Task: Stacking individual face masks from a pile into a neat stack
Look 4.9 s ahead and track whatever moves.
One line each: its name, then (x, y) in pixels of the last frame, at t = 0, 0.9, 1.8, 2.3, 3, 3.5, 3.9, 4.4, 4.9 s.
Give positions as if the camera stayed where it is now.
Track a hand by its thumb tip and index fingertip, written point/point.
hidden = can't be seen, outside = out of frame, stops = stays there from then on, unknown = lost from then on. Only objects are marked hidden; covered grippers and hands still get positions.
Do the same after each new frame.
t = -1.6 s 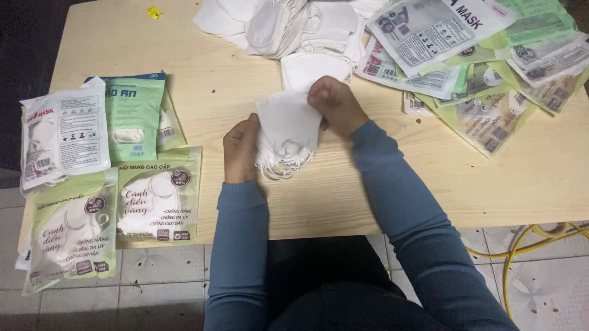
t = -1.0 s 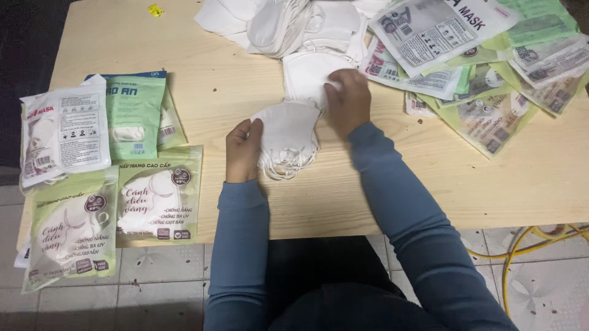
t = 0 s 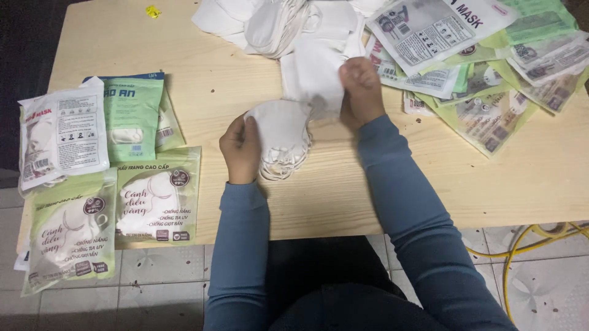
stack of white masks: (282, 140) (282, 142) (279, 139) (276, 142) (283, 149) (282, 141) (284, 131) (272, 146) (271, 152)
white face mask: (318, 74) (280, 121) (278, 125) (270, 127) hidden hidden hidden hidden hidden
white face mask: hidden (309, 70) (316, 66) (309, 118) (283, 124) (282, 121) (287, 115) hidden hidden
white face mask: hidden hidden hidden (310, 71) (310, 71) (308, 77) (310, 76) (307, 101) (283, 121)
right hand: (338, 71)/(346, 68) (312, 84)/(316, 85) (335, 69)/(341, 68) (320, 100)/(316, 92) (303, 108)/(306, 105) (326, 91)/(335, 70) (340, 68)/(340, 68) (332, 82)/(335, 76) (310, 99)/(313, 100)

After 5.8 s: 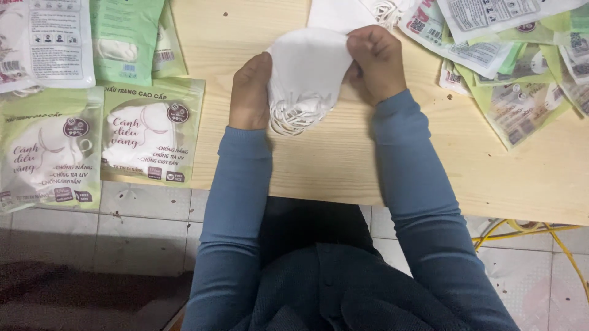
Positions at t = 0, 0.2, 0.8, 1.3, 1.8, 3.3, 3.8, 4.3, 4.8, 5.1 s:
stack of white masks: (300, 101) (302, 100) (306, 88) (291, 96) stops
white face mask: (339, 14) (339, 14) (350, 15) (313, 64) (256, 39) (238, 40) (242, 41) (247, 41) (277, 52) (267, 51)
white face mask: hidden hidden hidden hidden hidden hidden hidden outside outside (346, 28)
left hand: (268, 56)/(276, 56) (278, 59)/(284, 49) (281, 69)/(291, 60) (280, 51)/(267, 84) (227, 52)/(241, 55) (212, 59)/(230, 67) (214, 56)/(232, 58) (219, 51)/(237, 68) (245, 55)/(252, 50) (241, 51)/(240, 42)
right hand: (349, 38)/(349, 42) (341, 42)/(343, 47) (380, 23)/(383, 20) (340, 48)/(345, 52) (348, 14)/(346, 13) outside outside outside (343, 11)/outside outside

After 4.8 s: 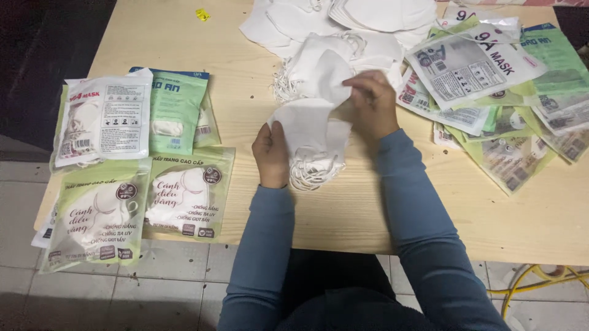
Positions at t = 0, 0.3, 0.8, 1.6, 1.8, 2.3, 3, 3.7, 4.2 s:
small stack of white masks: hidden hidden (315, 146) (282, 122) (286, 124) (291, 126) (304, 137) (307, 139) (248, 121)
white face mask: (331, 78) (357, 104) (327, 141) (283, 115) (287, 117) (291, 120) hidden hidden hidden
white face mask: hidden hidden hidden (323, 63) (323, 63) (331, 71) (310, 130) (306, 132) hidden
left hand: (273, 125)/(278, 122) (272, 123)/(271, 116) (297, 131)/(305, 124) (251, 121)/(260, 117) (255, 121)/(262, 117) (258, 123)/(263, 118) (291, 129)/(294, 117) (300, 133)/(305, 124) (232, 132)/(237, 128)
right hand: (352, 91)/(344, 82) (375, 78)/(384, 68) (322, 125)/(324, 116) (353, 90)/(353, 78) (347, 87)/(355, 77) (358, 78)/(361, 82) (309, 125)/(308, 116) (309, 128)/(302, 117) (312, 136)/(321, 113)

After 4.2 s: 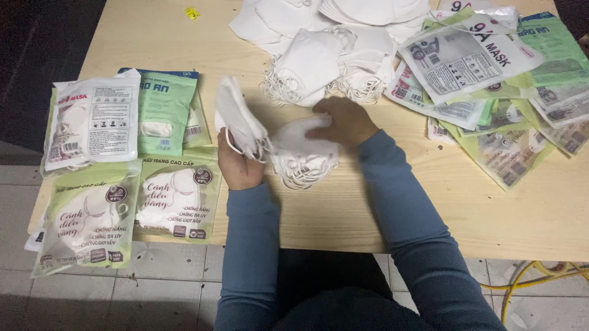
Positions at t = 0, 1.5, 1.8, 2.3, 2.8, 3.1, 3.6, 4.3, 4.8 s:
stack of white masks: (306, 150) (325, 105) stops
small stack of white masks: (241, 120) (294, 135) (290, 142) (305, 149) (295, 146) (305, 149) (274, 127) (287, 129) (303, 143)
white face mask: hidden (356, 101) (323, 134) (309, 139) hidden hidden hidden hidden hidden
white face mask: hidden hidden hidden hidden (327, 135) (309, 143) (274, 121) (286, 122) hidden
white face mask: hidden hidden hidden hidden hidden hidden (341, 107) (354, 88) (307, 135)
left hand: (226, 132)/(230, 127) (269, 124)/(276, 114) (276, 125)/(281, 115) (280, 123)/(290, 115) (282, 123)/(289, 116) (285, 122)/(293, 115) (252, 117)/(260, 105) (259, 120)/(261, 112) (274, 120)/(282, 110)
right hand: (304, 134)/(314, 110) (384, 82)/(393, 76) (344, 114)/(349, 104) (329, 122)/(334, 115) (343, 115)/(347, 110) (325, 124)/(327, 119) (348, 114)/(365, 85) (380, 85)/(387, 86) (325, 121)/(328, 119)

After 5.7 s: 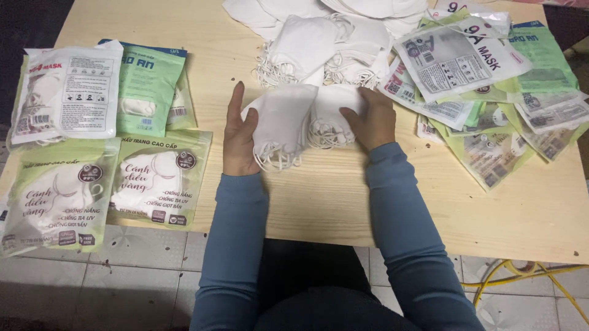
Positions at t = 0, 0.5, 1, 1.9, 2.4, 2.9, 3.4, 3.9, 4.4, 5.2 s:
small stack of white masks: (280, 124) (289, 127) (297, 145) (279, 125) (287, 136) (300, 148) (273, 121) (282, 125) (284, 135) (279, 122)
white face mask: (337, 101) (356, 81) (302, 135) (279, 114) (284, 128) hidden hidden hidden hidden hidden
white face mask: hidden hidden hidden (333, 103) (330, 112) (304, 139) (273, 110) (282, 114) hidden hidden
white face mask: hidden hidden hidden hidden hidden hidden (331, 101) (351, 86) (289, 121) (280, 111)
left hand: (255, 113)/(238, 89) (259, 116)/(267, 103) (275, 114)/(282, 109) (251, 105)/(255, 101) (266, 113)/(274, 109) (276, 111)/(293, 111) (247, 108)/(247, 98) (250, 112)/(255, 99) (256, 111)/(267, 103) (248, 112)/(247, 96)
right hand: (343, 109)/(360, 89) (379, 82)/(388, 84) (317, 123)/(321, 116) (335, 114)/(350, 92) (341, 105)/(351, 98) (313, 130)/(315, 121) (337, 116)/(343, 102) (356, 97)/(355, 92) (299, 134)/(296, 129) (336, 119)/(337, 109)

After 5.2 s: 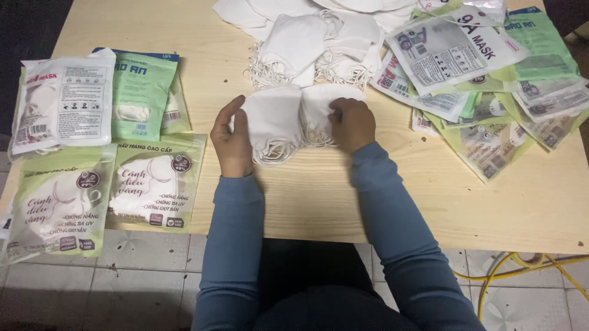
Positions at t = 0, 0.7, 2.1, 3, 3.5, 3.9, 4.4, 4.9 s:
small stack of white masks: (273, 123) (276, 133) (281, 126) (277, 131) (274, 135) (269, 137) (276, 132) (279, 127)
white face mask: (327, 101) (279, 119) (280, 117) hidden hidden hidden hidden hidden
white face mask: hidden hidden (322, 100) (278, 121) (277, 126) hidden hidden hidden
white face mask: hidden hidden hidden (319, 102) (322, 100) (294, 107) (281, 118) (282, 116)
left hand: (242, 114)/(240, 98) (239, 112)/(254, 105) (258, 118)/(257, 108) (252, 114)/(251, 105) (255, 116)/(254, 111) (241, 115)/(246, 107) (250, 112)/(260, 108) (255, 111)/(261, 106)
right hand: (332, 117)/(333, 107) (297, 127)/(291, 120) (336, 98)/(335, 88) (329, 118)/(331, 105) (344, 99)/(343, 97) (326, 104)/(326, 100) (302, 123)/(298, 119) (301, 115)/(307, 102)

